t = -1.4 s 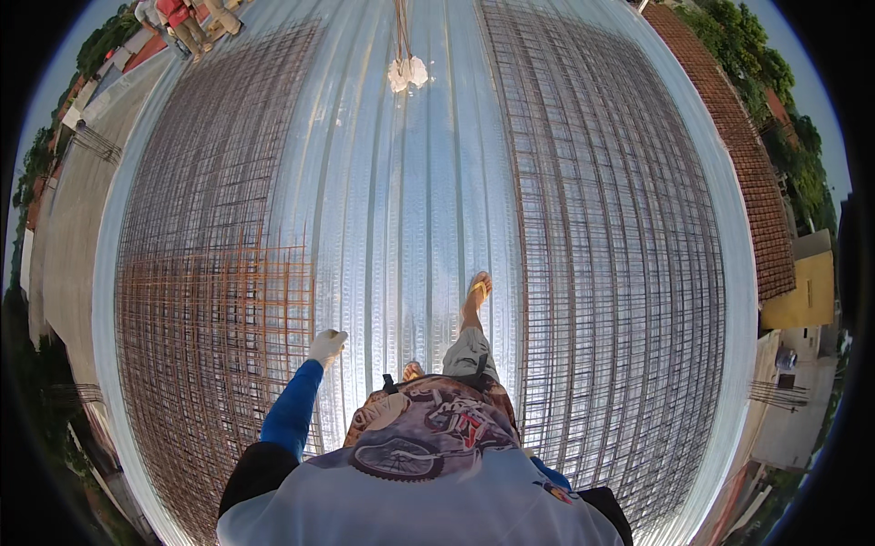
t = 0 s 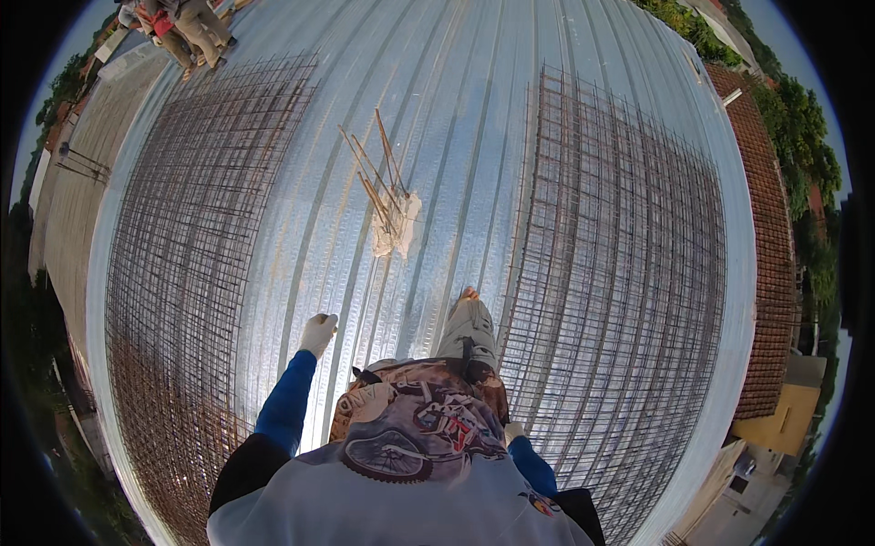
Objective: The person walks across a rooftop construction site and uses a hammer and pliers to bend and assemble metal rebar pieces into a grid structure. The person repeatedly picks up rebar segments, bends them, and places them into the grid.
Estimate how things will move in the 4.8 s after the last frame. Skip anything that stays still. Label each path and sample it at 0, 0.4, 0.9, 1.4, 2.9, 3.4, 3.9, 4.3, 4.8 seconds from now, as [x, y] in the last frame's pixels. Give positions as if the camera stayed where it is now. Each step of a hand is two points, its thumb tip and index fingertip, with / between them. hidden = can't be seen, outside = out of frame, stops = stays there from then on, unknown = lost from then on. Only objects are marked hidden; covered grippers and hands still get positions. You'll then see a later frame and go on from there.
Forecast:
bundle of short dark metal rods: hidden [549, 186] [535, 168] [510, 62] outside outside outside outside outside
left hand: [336, 315]/[336, 324] [390, 190]/[389, 209] [418, 43]/[414, 59] [379, 87]/[377, 94] outside outside outside outside outside
right hand: [492, 422]/[499, 429] [546, 205]/[555, 213] [528, 171]/[533, 187] [506, 66]/[512, 73] outside outside outside outside outside

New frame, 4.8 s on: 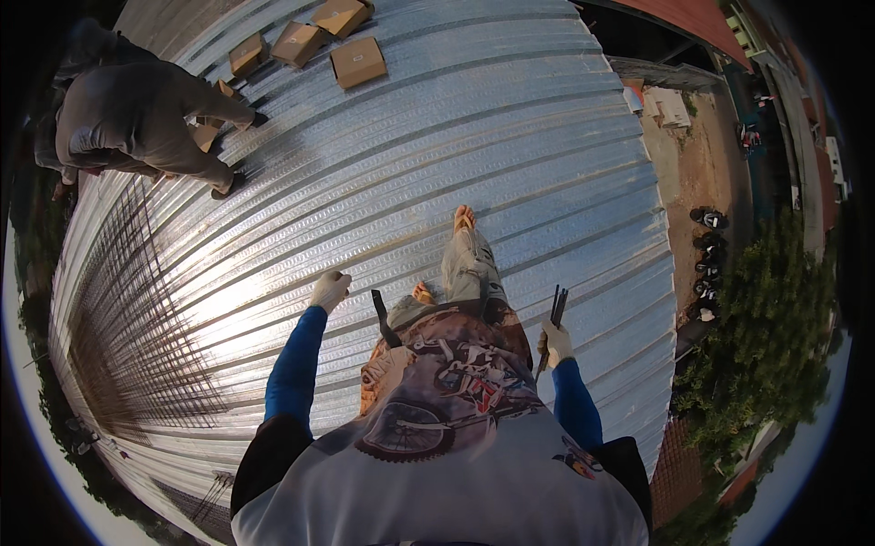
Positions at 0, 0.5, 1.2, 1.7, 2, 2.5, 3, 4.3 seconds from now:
bundle of short dark metal rods: [552, 326] [566, 131] [550, 33] outside outside outside outside outside
left hand: [348, 277]/[347, 286] [384, 169]/[382, 183] [384, 4]/[383, 16] [417, 7]/[417, 15] outside outside outside outside
right hand: [545, 318]/[547, 326] [555, 130]/[560, 135] [544, 34]/[549, 37] outside outside outside outside outside

